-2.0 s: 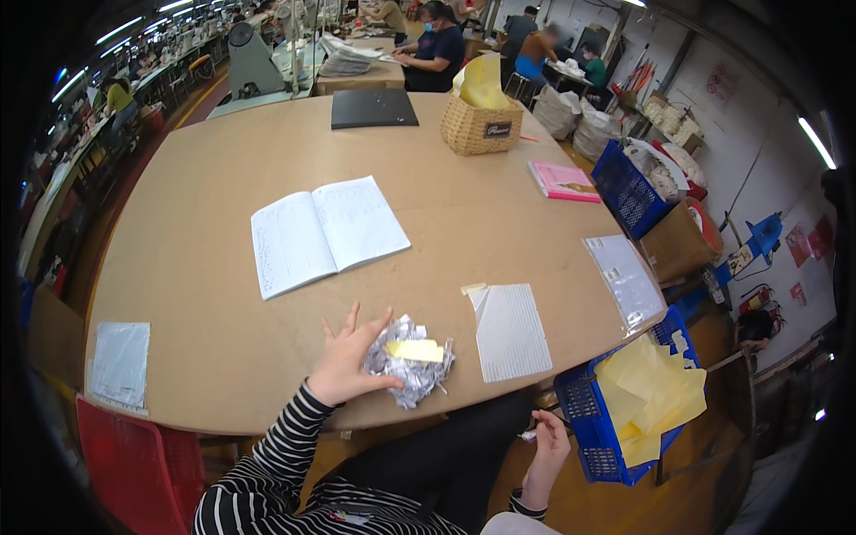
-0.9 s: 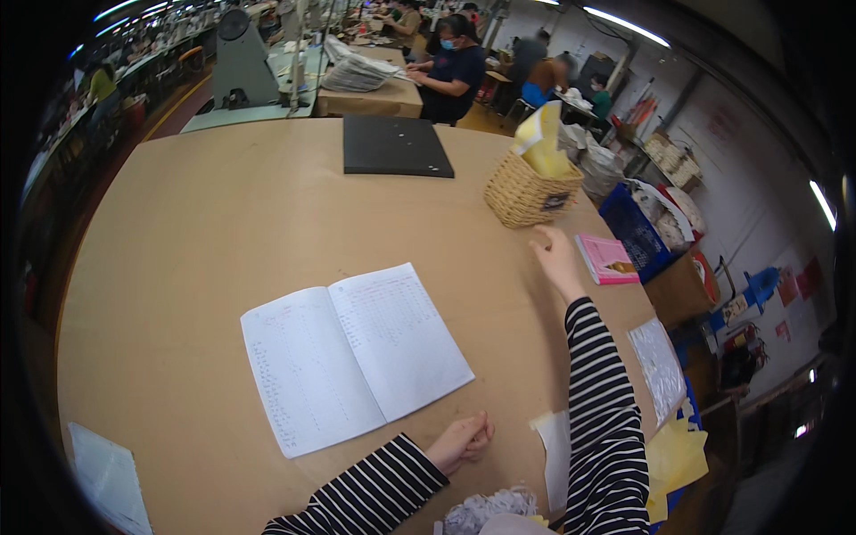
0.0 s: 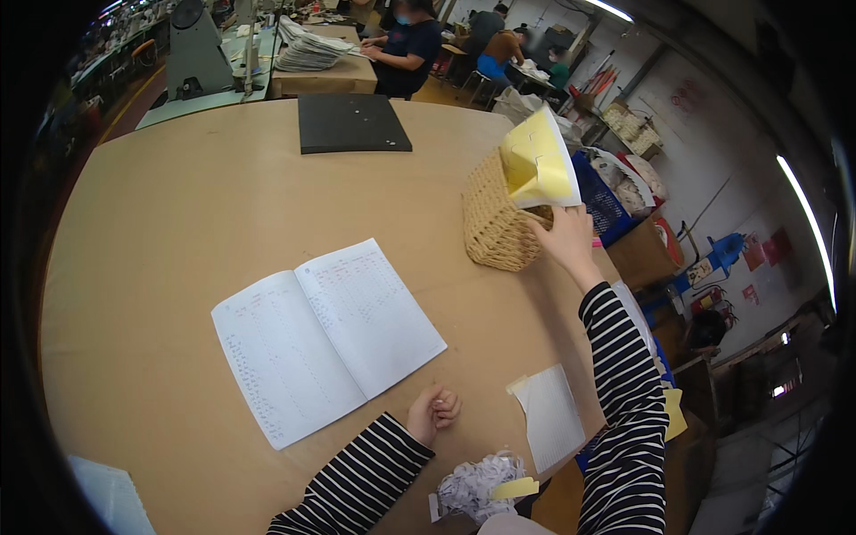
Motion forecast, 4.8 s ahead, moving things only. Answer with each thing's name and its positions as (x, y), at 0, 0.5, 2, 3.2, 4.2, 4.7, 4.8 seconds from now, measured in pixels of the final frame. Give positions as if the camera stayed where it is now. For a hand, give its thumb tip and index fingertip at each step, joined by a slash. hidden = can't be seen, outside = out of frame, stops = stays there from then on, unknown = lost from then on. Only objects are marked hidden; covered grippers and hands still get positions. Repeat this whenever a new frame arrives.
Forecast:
yellow label backing sheet: (540, 163) (648, 170) outside outside (624, 515) stops
left hand: (442, 381)/(434, 410) (459, 387)/(468, 375) outside (616, 520)/(616, 521) (581, 515)/(578, 520) (577, 518)/(574, 525) (574, 520)/(571, 526)
right hand: (539, 216)/(547, 201) (720, 192)/(705, 182) outside/(607, 530) outside/(607, 530) (580, 526)/(586, 518) (577, 526)/(575, 524) (575, 526)/(574, 524)

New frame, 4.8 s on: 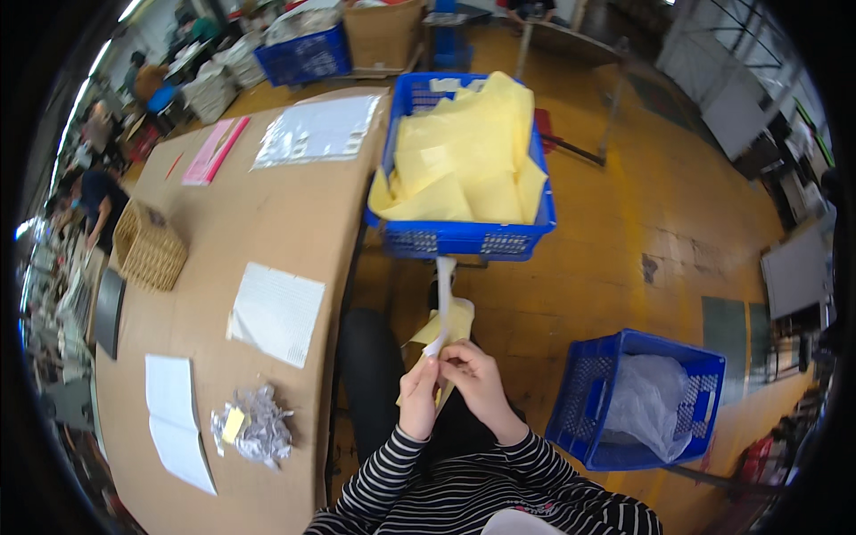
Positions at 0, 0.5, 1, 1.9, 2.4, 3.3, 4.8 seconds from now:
yellow label backing sheet: (448, 329) (448, 342) (449, 339) (454, 341) (455, 353) (408, 348) (364, 325)
white paper edge strip: hidden hidden hidden hidden (491, 337) (437, 342) (535, 367)
left hand: (428, 360)/(446, 361) (421, 374)/(421, 370) (415, 390)/(421, 367) (410, 388)/(415, 350) (383, 375)/(399, 357) (358, 355)/(375, 332) (258, 352)/(271, 327)
right hand: (438, 365)/(437, 361) (423, 380)/(423, 377) (417, 391)/(420, 391) (422, 391)/(426, 381) (495, 343)/(486, 332) (460, 362)/(450, 345) (621, 351)/(629, 344)

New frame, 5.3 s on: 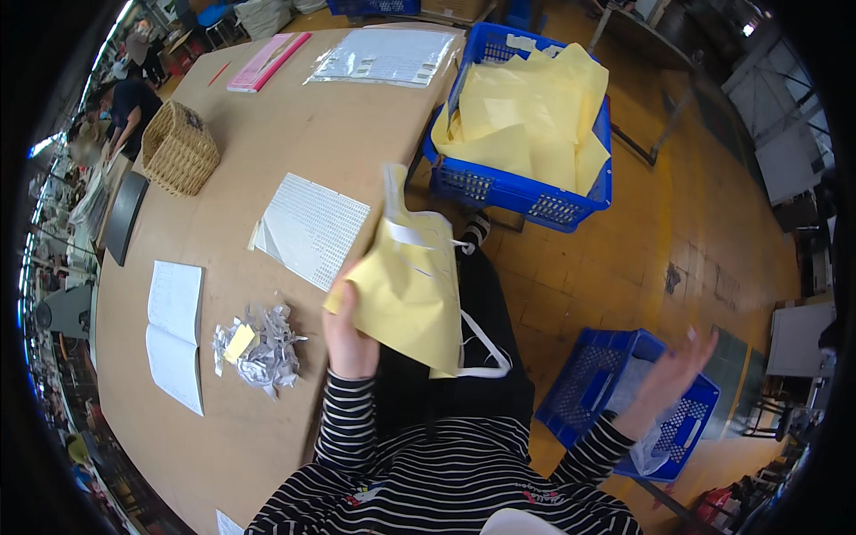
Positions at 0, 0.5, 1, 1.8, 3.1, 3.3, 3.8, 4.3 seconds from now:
yellow label backing sheet: (408, 288) (467, 291) (467, 304) (478, 321) (488, 348) (485, 361) (475, 354) (453, 324)
white paper edge strip: (492, 354) (454, 297) (492, 317) (489, 342) (584, 303) (494, 295) (462, 307) (563, 295)
left hand: (345, 282)/(360, 259) (400, 346)/(438, 309) (445, 348)/(463, 308) (463, 351)/(467, 302) (426, 349)/(431, 301) (440, 351)/(445, 305) (441, 323)/(446, 301) (377, 285)/(392, 284)
right hand: (691, 348)/(708, 333) (463, 307)/(462, 298) (507, 316)/(492, 307) (501, 328)/(490, 328) (605, 301)/(607, 273) (492, 311)/(493, 280) (472, 334)/(463, 323) (597, 296)/(592, 281)

